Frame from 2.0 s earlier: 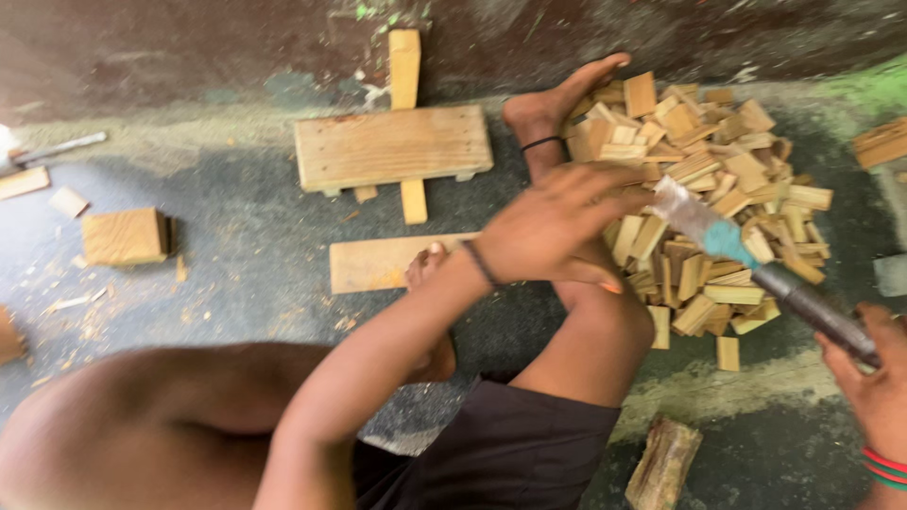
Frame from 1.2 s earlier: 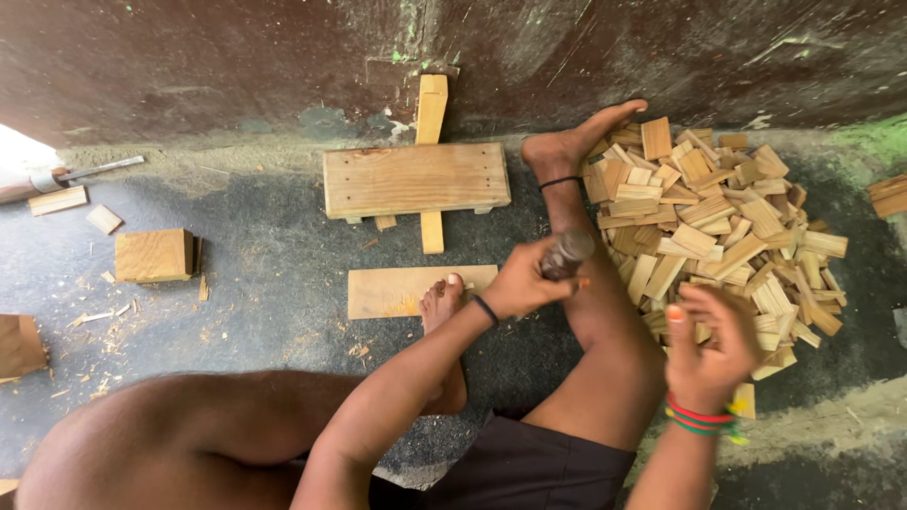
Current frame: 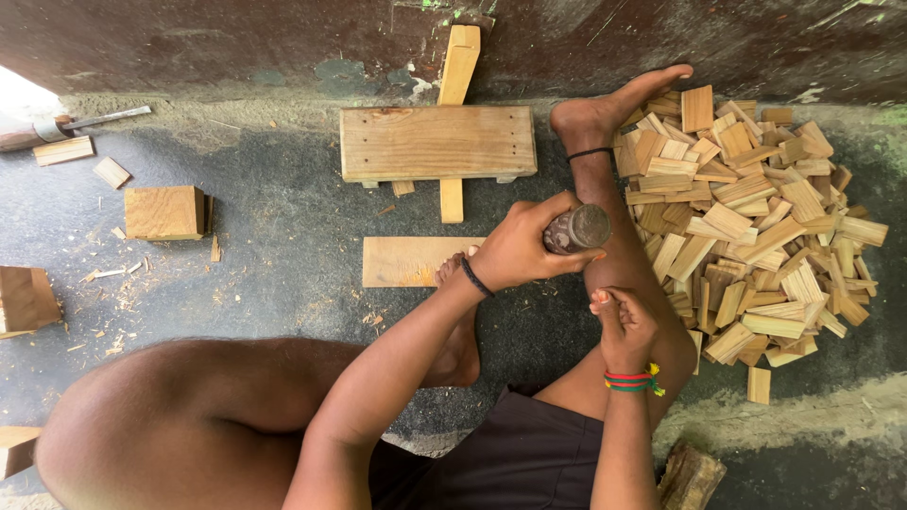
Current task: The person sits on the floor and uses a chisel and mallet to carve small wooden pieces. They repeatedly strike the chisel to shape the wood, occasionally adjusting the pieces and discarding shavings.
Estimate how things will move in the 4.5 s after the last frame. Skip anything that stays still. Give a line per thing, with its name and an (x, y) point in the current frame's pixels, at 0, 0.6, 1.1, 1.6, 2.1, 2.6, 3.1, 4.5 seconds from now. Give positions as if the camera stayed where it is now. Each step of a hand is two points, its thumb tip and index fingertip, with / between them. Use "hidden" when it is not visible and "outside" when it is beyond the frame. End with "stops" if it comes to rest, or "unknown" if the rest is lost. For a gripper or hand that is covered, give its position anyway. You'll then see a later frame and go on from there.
wide chisel with dark handle: (564, 237) (526, 177) (572, 233) (566, 235) (560, 238) (550, 251) (523, 240) (541, 243)
left hand: (596, 261)/(579, 224) (571, 189)/(561, 154) (592, 258)/(590, 221) (584, 256)/(585, 221) (575, 262)/(576, 228) (569, 277)/(580, 234) (555, 259)/(554, 221) (562, 263)/(569, 225)
right hand: (604, 294)/(600, 291) (599, 293)/(597, 291) (680, 229)/(668, 218) (457, 132)/(508, 162) (674, 86)/(645, 147) (519, 158)/(543, 193) (493, 179)/(509, 216) (496, 172)/(522, 188)

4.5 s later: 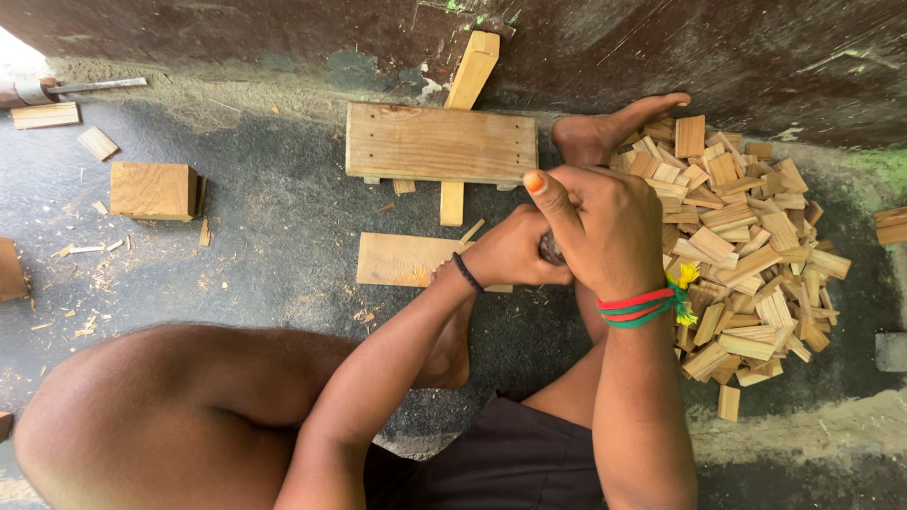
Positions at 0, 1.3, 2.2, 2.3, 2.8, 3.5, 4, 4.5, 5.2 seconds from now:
wide chisel with dark handle: (550, 249) hidden (556, 238) (557, 245) (542, 253) (559, 259) (550, 251) (531, 250) (552, 259)
left hand: (570, 270)/(578, 234) (574, 261)/(576, 202) (563, 277)/(564, 242) (565, 267)/(564, 239) (559, 291)/(560, 259) (572, 285)/(572, 254) (566, 276)/(565, 247) (554, 281)/(562, 248) (562, 294)/(571, 256)
right hand: (534, 177)/(547, 196) (501, 170)/(539, 186) (604, 157)/(617, 138) (653, 142)/(661, 134) (574, 166)/(586, 198) (693, 180)/(645, 183) (721, 207)/(669, 161) (525, 161)/(567, 202) (578, 192)/(584, 216)

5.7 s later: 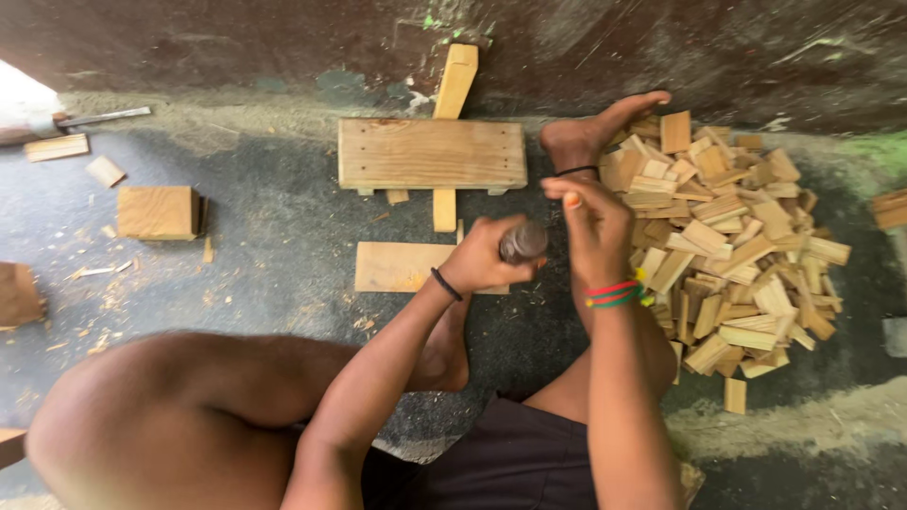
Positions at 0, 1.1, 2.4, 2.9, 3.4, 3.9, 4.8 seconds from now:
wide chisel with dark handle: (516, 248) (435, 212) (183, 208) (236, 195) (287, 199) (321, 201) (535, 251)
bunch of thin wood strips: hidden hidden (311, 164) (249, 129) stops
left hand: (532, 268)/(527, 246) (460, 225)/(447, 196) (207, 163)/(194, 177) (262, 160)/(247, 165) (315, 167)/(301, 177) (350, 170)/(341, 177) (556, 270)/(549, 237)
right hand: (558, 196)/(545, 184) (473, 253)/(470, 245) (319, 174)/(352, 130) (468, 275)/(460, 258) (462, 272)/(461, 266) (464, 270)/(463, 263) (548, 258)/(548, 249)

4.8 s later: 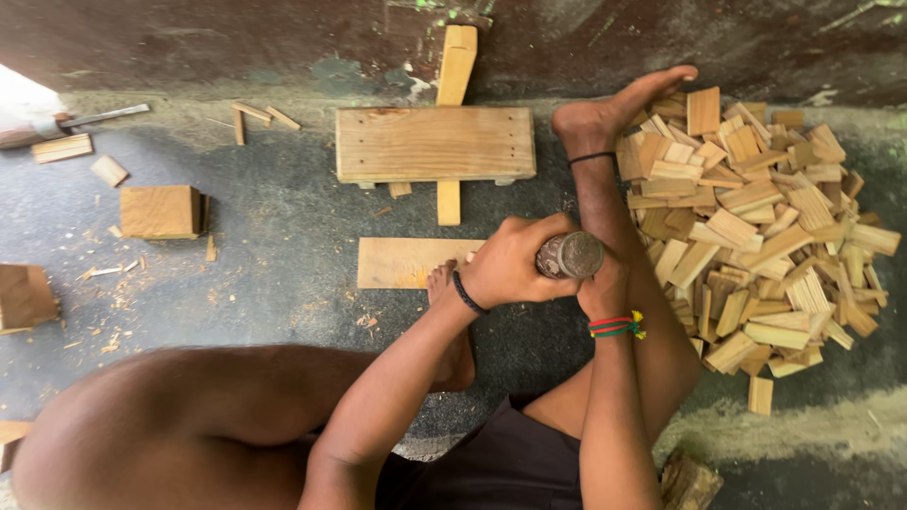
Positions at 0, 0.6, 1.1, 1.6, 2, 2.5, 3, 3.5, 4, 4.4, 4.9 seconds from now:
wide chisel with dark handle: (557, 258) (565, 266) (562, 249) (550, 251) (540, 252) (531, 240) (534, 245) (528, 229) hidden hidden hidden
left hand: (580, 280)/(573, 243) (581, 288)/(584, 259) (578, 275)/(587, 233) (575, 285)/(584, 237) (551, 271)/(554, 241) (552, 266)/(547, 239) (560, 281)/(559, 253) (545, 259)/(555, 223) (542, 270)/(552, 224) (559, 283)/(572, 237) (548, 282)/(555, 239)
right hand: (575, 255)/(576, 245) (591, 254)/(594, 231) (636, 190)/(656, 135) (443, 184)/(512, 208) (578, 170)/(567, 182) (590, 173)/(587, 170) (555, 188)/(553, 147) (535, 217)/(517, 148) (424, 190)/(489, 213) (390, 181)/(481, 212) (440, 207)/(501, 242)

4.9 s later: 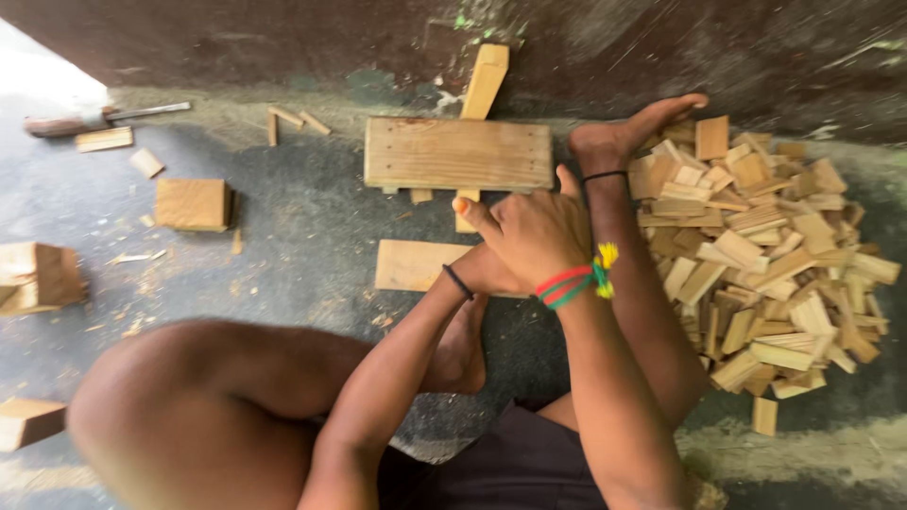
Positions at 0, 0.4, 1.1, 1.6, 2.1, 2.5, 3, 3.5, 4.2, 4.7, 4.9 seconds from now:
wide chisel with dark handle: hidden (517, 252) (355, 188) (362, 196) (213, 205) (228, 185) (251, 180) (296, 182) (357, 202) (414, 226) (402, 227)
small split wood strip: hidden hidden (497, 241) (453, 219) (403, 194) (265, 113) stops
narrow wood strip: hidden hidden hidden (547, 296) (547, 296) (547, 296) (544, 283) (538, 319) hidden hidden hidden
left hand: (547, 275)/(555, 235) (533, 278)/(531, 261) (403, 182)/(382, 173) (399, 183)/(385, 178) (215, 162)/(203, 174) (241, 157)/(225, 159) (267, 140)/(253, 149) (318, 150)/(301, 156) (390, 201)/(370, 186) (421, 233)/(412, 206) (420, 229)/(406, 207)
right hand: (458, 193)/(509, 231) (520, 207)/(506, 199) (500, 252)/(503, 245) (485, 268)/(487, 249) (385, 209)/(408, 206) (500, 163)/(502, 164) (538, 285)/(546, 268) (536, 304)/(539, 303) (706, 250)/(706, 248) (719, 204)/(718, 198) (702, 188)/(711, 184)

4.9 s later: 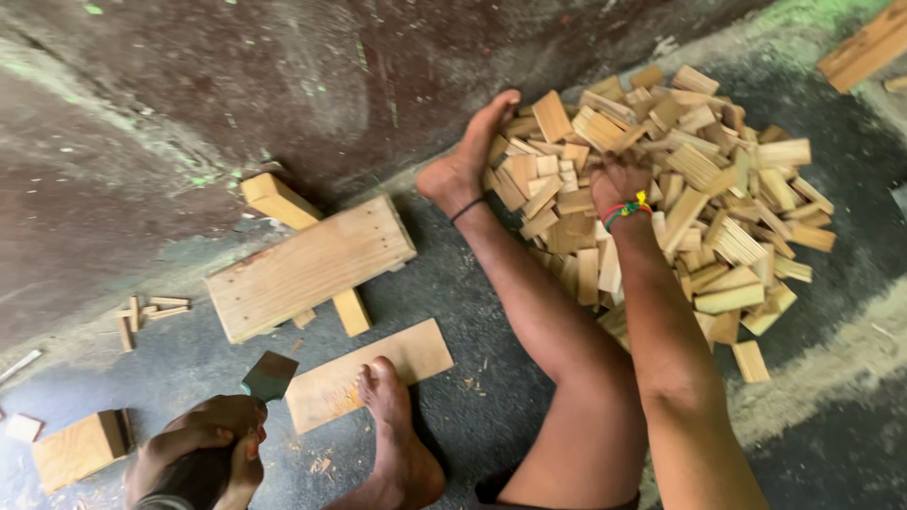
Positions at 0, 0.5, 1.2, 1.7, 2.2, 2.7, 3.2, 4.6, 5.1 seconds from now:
wide chisel with dark handle: (227, 439) (238, 464) outside (276, 475) (339, 425) (405, 376) (390, 316) (412, 345) (369, 379)
small flat wooden tile: (575, 201) (534, 218) (433, 328) (436, 314) hidden hidden hidden hidden hidden
left hand: (257, 421)/(219, 419) (286, 436)/(248, 431) (312, 495)/(261, 483) (321, 465)/(271, 450) (380, 432)/(350, 403) (431, 391)/(420, 361) (424, 335)/(424, 303) (448, 386)/(447, 354) (413, 413)/(381, 359)
right hand: (597, 159)/(605, 150) (548, 224)/(544, 216) (421, 339)/(414, 329) (431, 341)/(426, 337) (441, 327)/(439, 316) (507, 294)/(496, 281) (508, 287)/(505, 283) (287, 341)/(332, 320) (324, 337)/(372, 306)

